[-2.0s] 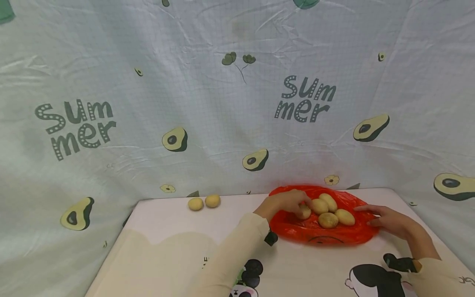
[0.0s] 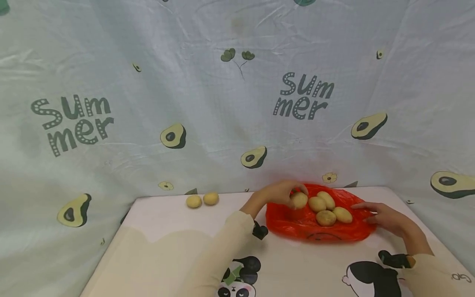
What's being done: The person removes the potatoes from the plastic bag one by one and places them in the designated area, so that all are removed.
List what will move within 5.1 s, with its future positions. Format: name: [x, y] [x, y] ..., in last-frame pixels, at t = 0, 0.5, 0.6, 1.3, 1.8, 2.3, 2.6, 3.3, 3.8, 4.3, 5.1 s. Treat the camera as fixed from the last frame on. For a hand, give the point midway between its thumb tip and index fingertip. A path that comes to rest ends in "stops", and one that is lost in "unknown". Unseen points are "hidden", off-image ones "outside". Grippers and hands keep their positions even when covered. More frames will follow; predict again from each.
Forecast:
small yellow potato: [298, 200] [287, 193] [284, 193] [255, 191] [241, 192] [232, 195] [232, 196] [229, 199] stops
left hand: [299, 202] [288, 195] [283, 194] [256, 192] [242, 193] [232, 196] [232, 196] [228, 199] stops

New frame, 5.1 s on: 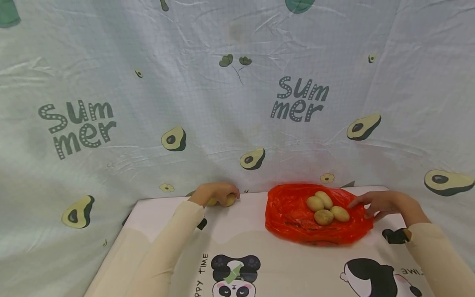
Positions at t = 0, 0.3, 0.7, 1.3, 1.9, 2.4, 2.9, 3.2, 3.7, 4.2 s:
left hand: [229, 201] [243, 188] [268, 187] [301, 195] [322, 207] [324, 211] [326, 214] [325, 217] [323, 223] [318, 221]

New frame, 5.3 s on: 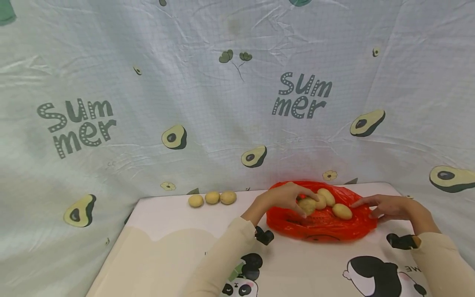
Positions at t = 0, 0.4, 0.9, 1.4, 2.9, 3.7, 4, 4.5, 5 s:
brownish blemished potato: [307, 206] [297, 208] [287, 210] [273, 205] [215, 206] [194, 207] [192, 207] [188, 209] [188, 208]
left hand: [309, 209] [299, 211] [290, 212] [276, 207] [218, 205] [196, 206] [195, 206] [193, 209] [191, 210]

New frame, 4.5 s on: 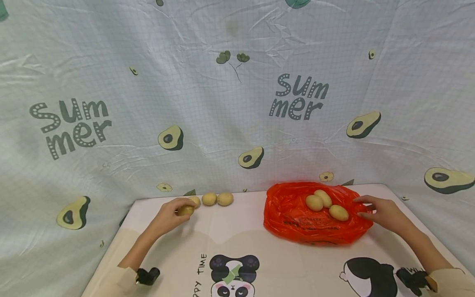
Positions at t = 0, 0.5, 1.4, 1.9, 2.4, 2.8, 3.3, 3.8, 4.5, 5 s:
left hand: [189, 211] [188, 211] [184, 212] [184, 213] [184, 215] [185, 214] [187, 214] [187, 215] [188, 214] [187, 199]

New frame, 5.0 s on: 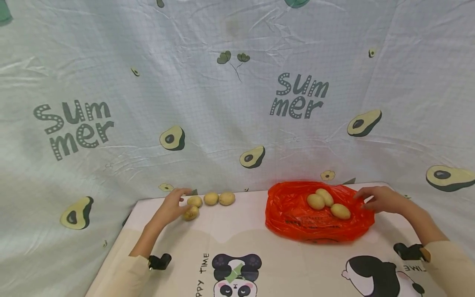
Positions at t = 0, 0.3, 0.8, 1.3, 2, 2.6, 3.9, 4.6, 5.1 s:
oblong yellow potato: [341, 211] [341, 211] [341, 211] [341, 211] [341, 211] [341, 211] [339, 212] [336, 212] [332, 206]
left hand: [189, 198] [206, 194] [240, 193] [271, 190] [304, 194] [317, 201] [338, 215] [333, 213] [330, 207]

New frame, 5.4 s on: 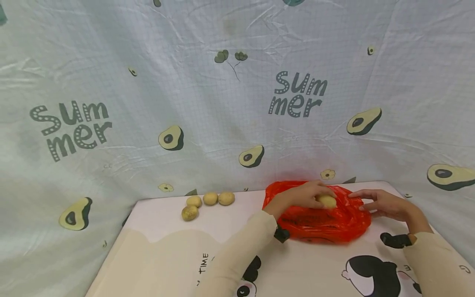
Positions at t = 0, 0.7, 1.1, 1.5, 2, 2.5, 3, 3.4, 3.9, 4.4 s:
oblong yellow potato: [327, 201] [316, 204] [314, 209] [311, 207] [309, 205] [295, 203] [279, 204] [274, 204] [264, 204] [249, 205]
left hand: [328, 204] [319, 208] [316, 211] [313, 210] [310, 208] [298, 206] [282, 206] [276, 205] [266, 205] [252, 207]

